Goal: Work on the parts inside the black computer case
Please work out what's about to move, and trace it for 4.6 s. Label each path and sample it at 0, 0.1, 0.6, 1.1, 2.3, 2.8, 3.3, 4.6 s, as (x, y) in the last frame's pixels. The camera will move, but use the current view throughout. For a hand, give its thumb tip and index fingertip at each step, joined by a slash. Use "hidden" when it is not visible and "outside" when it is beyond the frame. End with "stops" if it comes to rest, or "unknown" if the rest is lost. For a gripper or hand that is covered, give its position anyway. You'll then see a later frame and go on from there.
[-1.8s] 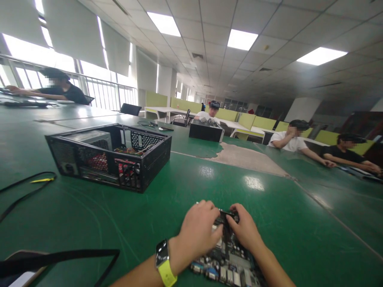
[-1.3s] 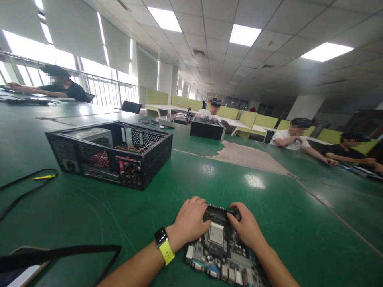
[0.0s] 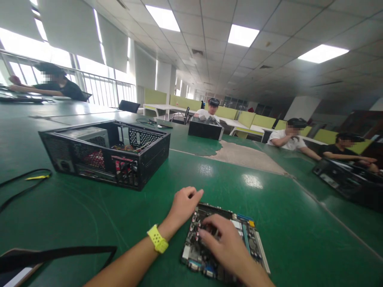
black computer case: (109, 154) (109, 154) (109, 154) (109, 154) (107, 150) (145, 183) (212, 228) (216, 234)
loose motherboard: (226, 243) (226, 243) (227, 241) (229, 230) hidden (288, 198) stops
left hand: (203, 190)/(195, 203) (195, 183)/(191, 202) (192, 187)/(196, 200) (189, 185)/(194, 193) (149, 153)/(144, 154) (224, 221)/(213, 214) (212, 206)/(208, 203) (207, 210)/(203, 205)
right hand: (202, 231)/(202, 229) (190, 258)/(192, 249) (173, 281)/(179, 248) (201, 264)/(204, 257) unknown

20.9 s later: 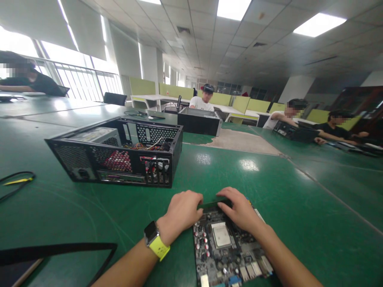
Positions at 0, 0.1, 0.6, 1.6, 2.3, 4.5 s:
loose motherboard: (232, 244) (232, 244) (236, 239) (271, 180) (275, 178) (296, 183)
green RAM stick: (212, 206) (210, 206) (258, 168) (258, 168) (258, 168) hidden
left hand: (199, 209)/(199, 209) (198, 209)/(199, 208) (197, 209)/(198, 208) (197, 191)/(189, 197) (199, 191)/(195, 194) (209, 220)/(212, 213)
right hand: (220, 204)/(216, 199) (217, 207)/(214, 204) (197, 272)/(190, 263) (258, 190)/(258, 187) (266, 188)/(269, 182) (236, 210)/(229, 209)

